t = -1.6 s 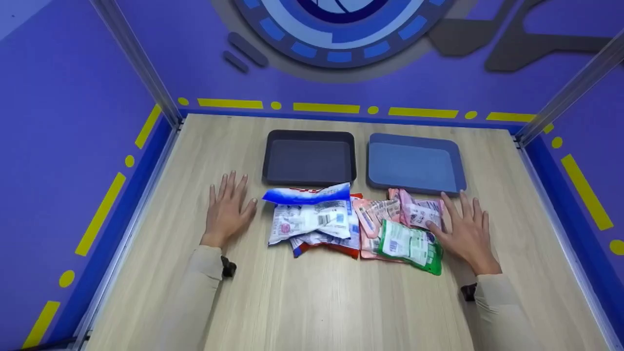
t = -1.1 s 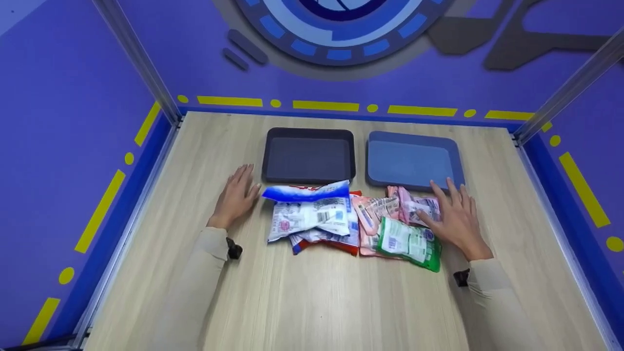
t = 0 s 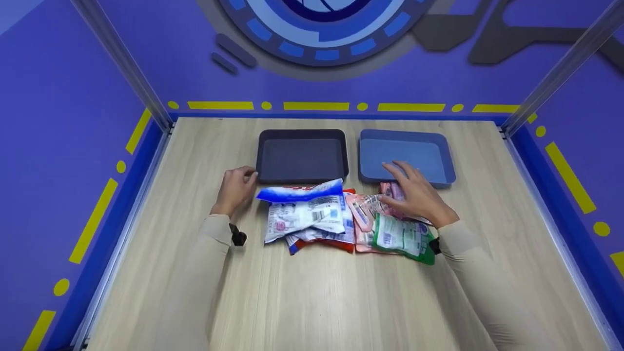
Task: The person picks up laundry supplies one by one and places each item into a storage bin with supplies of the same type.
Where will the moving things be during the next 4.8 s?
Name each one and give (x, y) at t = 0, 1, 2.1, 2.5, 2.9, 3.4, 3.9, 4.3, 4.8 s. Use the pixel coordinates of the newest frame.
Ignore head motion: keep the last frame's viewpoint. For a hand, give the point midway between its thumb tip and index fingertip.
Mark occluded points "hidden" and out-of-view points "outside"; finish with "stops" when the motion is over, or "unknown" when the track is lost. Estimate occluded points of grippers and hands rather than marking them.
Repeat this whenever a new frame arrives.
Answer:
left hand: (261, 175) (272, 166) stops
right hand: (383, 186) (337, 185) (302, 202) (297, 207) (298, 209) (299, 212) unknown

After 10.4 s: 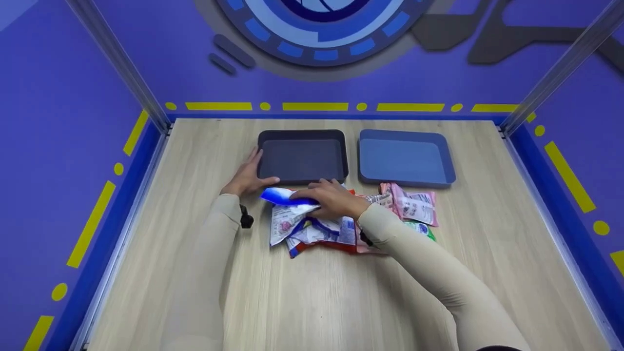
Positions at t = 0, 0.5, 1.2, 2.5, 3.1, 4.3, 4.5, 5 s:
blue and white laundry pouch: (305, 209) (308, 207) (310, 202) (314, 186) (314, 175) (313, 159) (313, 157) (313, 153)
right hand: (301, 210) (306, 209) (310, 204) (317, 187) (318, 176) (315, 159) (315, 157) (314, 153)

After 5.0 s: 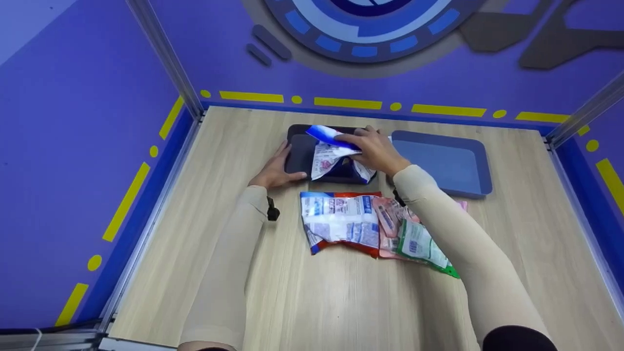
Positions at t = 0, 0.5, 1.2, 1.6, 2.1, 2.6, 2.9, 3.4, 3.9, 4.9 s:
right hand: (344, 151) (343, 150) (340, 145) (339, 147) (339, 149) (336, 149) (336, 147) (334, 146) (331, 148) (328, 155)

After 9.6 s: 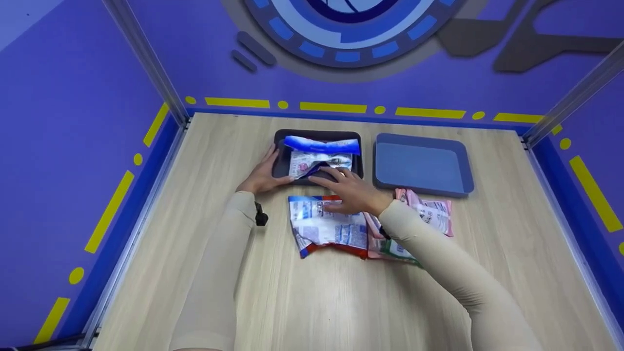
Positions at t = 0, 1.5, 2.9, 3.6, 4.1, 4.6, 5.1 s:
right hand: (320, 198) (317, 216) unknown

